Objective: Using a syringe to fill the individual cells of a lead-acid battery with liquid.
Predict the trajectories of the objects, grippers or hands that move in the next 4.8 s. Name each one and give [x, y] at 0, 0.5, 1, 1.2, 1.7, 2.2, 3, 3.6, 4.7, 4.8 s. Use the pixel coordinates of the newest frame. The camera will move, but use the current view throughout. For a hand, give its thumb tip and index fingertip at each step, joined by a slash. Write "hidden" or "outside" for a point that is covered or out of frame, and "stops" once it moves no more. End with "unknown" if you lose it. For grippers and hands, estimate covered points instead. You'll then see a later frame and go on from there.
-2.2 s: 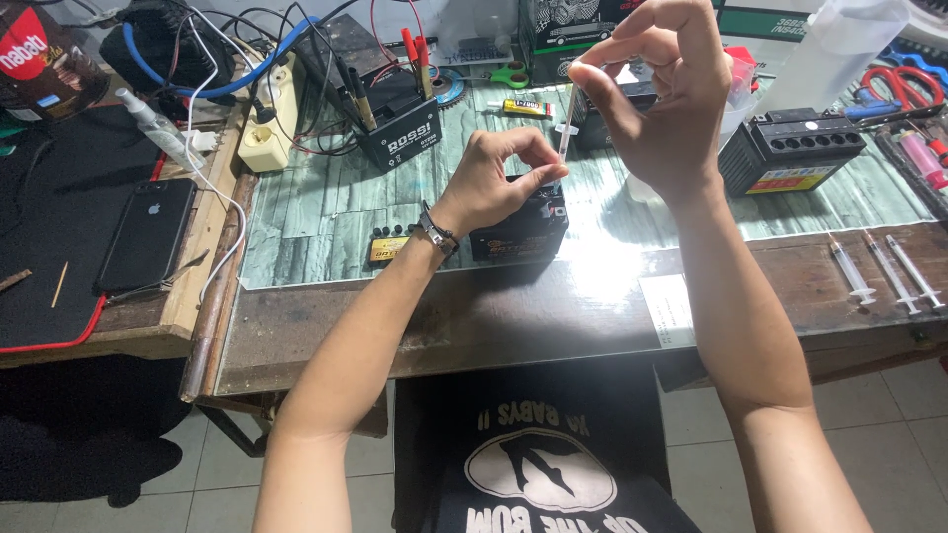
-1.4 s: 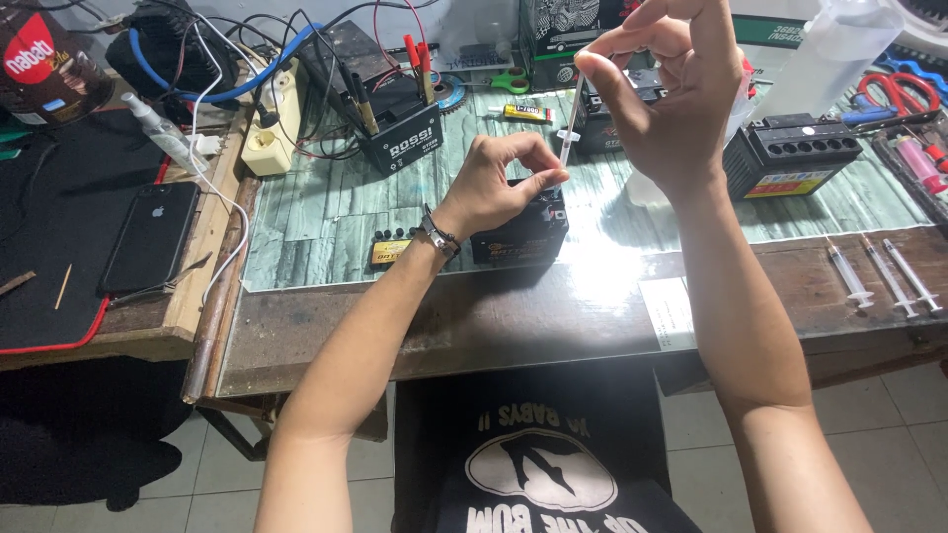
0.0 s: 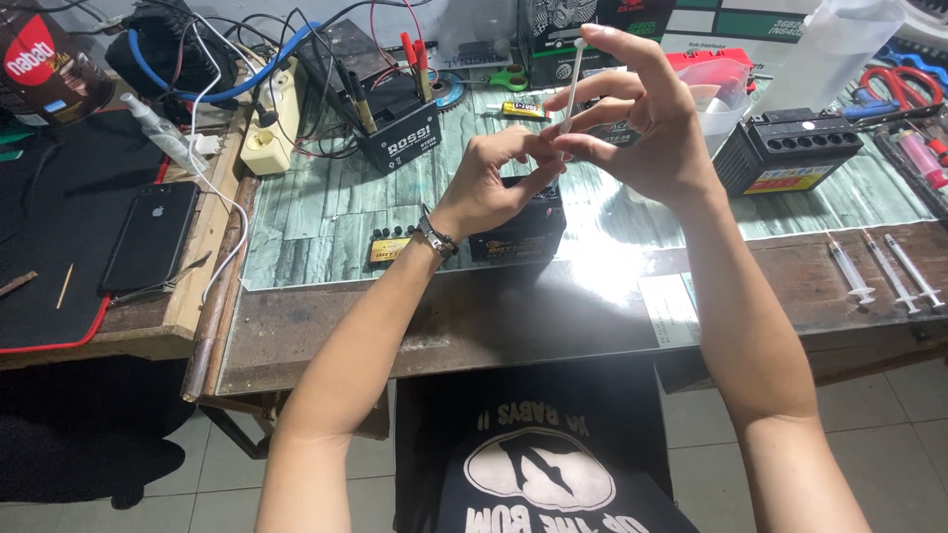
thin clear syringe with blue needle hub: [569, 110] [574, 107] [608, 87] [663, 64] [780, 34] [775, 40] [776, 36] [790, 32] [611, 93] [591, 107]
left hand: [560, 168]/[564, 158] [557, 162]/[560, 159] [535, 133]/[550, 123] [520, 122]/[540, 115] [523, 122]/[541, 120] [523, 123]/[542, 121] [525, 124]/[542, 127] [526, 124]/[543, 129] [515, 119]/[532, 104] [524, 127]/[537, 117]
right hand: [551, 154]/[588, 36] [550, 147]/[593, 34] [580, 109]/outside [666, 33]/outside outside outside outside outside [636, 54]/[659, 31] [598, 78]/[618, 52]

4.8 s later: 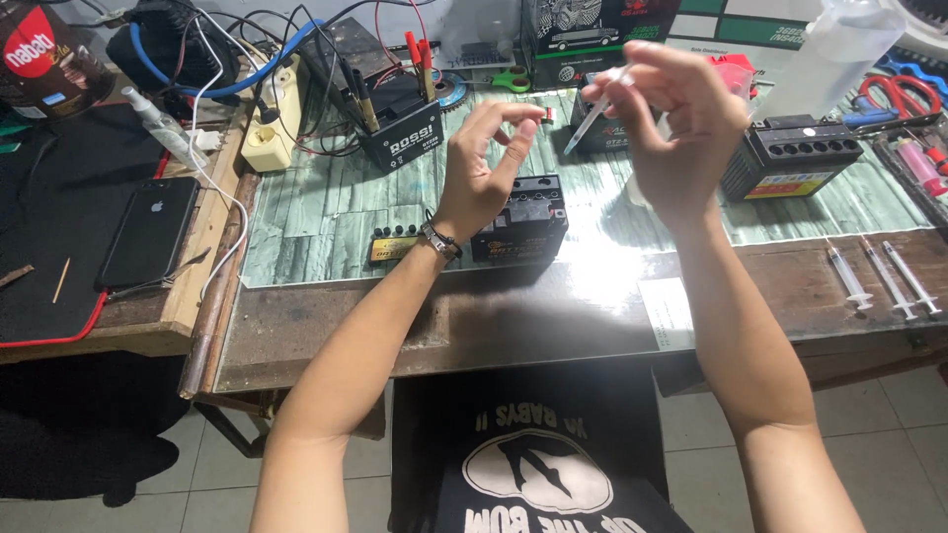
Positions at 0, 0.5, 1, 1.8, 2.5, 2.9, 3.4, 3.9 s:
thin clear syringe with blue needle hub: [598, 108] [563, 132] [562, 129] [556, 137] [552, 145] stops
left hand: [530, 127]/[544, 118] [548, 147]/[556, 135] [556, 154]/[558, 155] [559, 160]/[551, 168] [559, 169]/[545, 173] stops
right hand: [607, 79]/[627, 54] [561, 116]/[577, 87] [557, 121]/[569, 93] [552, 128]/[555, 104] [549, 132]/[549, 113] [547, 136]/[547, 115] [549, 126]/[550, 113] [549, 124]/[568, 98]

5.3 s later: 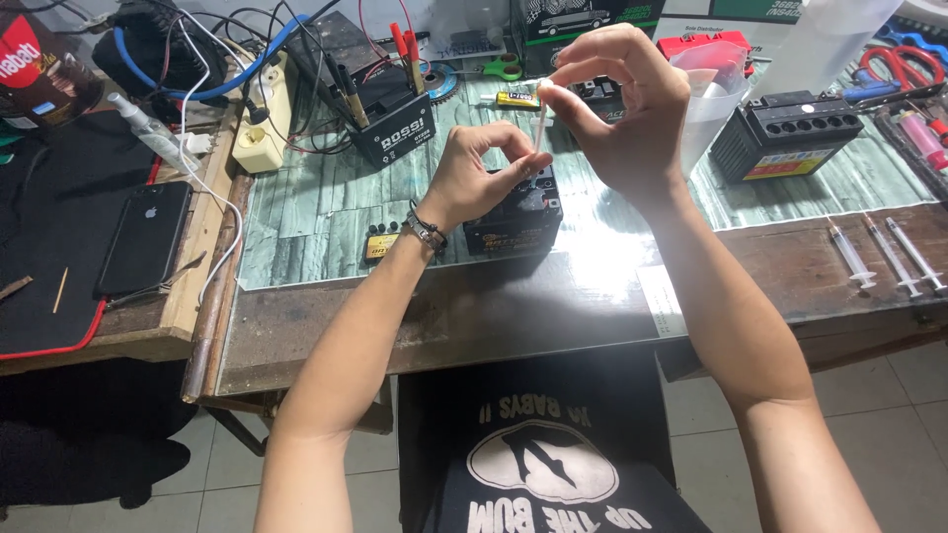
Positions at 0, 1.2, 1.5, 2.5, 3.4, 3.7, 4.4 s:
thin clear syringe with blue needle hub: [541, 126] [543, 119] [543, 115] [548, 106] [554, 91] [558, 88] [717, 16]
left hand: [548, 160]/[533, 171] [551, 162]/[535, 170] [552, 162]/[535, 170] [553, 163]/[538, 168] [548, 158]/[541, 151] [550, 160]/[546, 152] [494, 111]/[521, 100]
right hand: [538, 87]/[572, 65] [540, 58]/[581, 26] [539, 53]/[580, 18] [549, 27]/[588, 11] [546, 135]/outside [536, 124]/[580, 9] outside

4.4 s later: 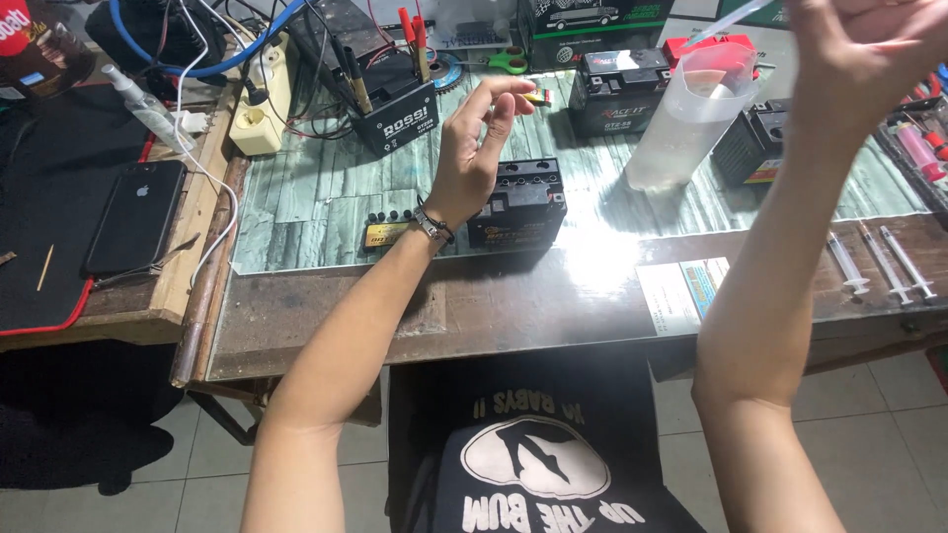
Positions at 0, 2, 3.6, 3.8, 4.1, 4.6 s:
thin clear syringe with blue needle hub: [733, 18] [782, 31] hidden hidden outside [624, 63]
left hand: [510, 101]/[535, 92] [518, 105]/[539, 112] [521, 106]/[540, 114] [519, 104]/[540, 113] [512, 101]/[538, 104] [511, 102]/[538, 101]

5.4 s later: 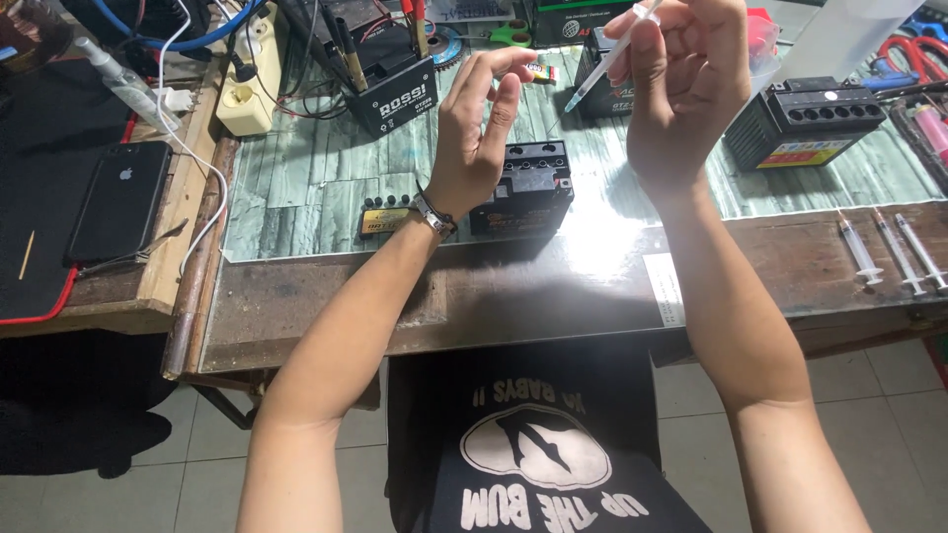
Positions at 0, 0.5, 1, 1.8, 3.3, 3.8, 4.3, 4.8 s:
thin clear syringe with blue needle hub: [612, 55] [604, 68] [589, 81] [553, 96] [535, 107] stops
left hand: [513, 82]/[537, 62] [518, 84]/[543, 70] [544, 102]/[549, 86] [550, 118]/[547, 118] [535, 125]/[533, 143] [536, 123]/[535, 129] stops
right hand: [649, 21]/[661, 3] [640, 40]/[652, 12] [615, 63]/[614, 38] [562, 83]/[556, 54] [538, 80]/[533, 72] stops

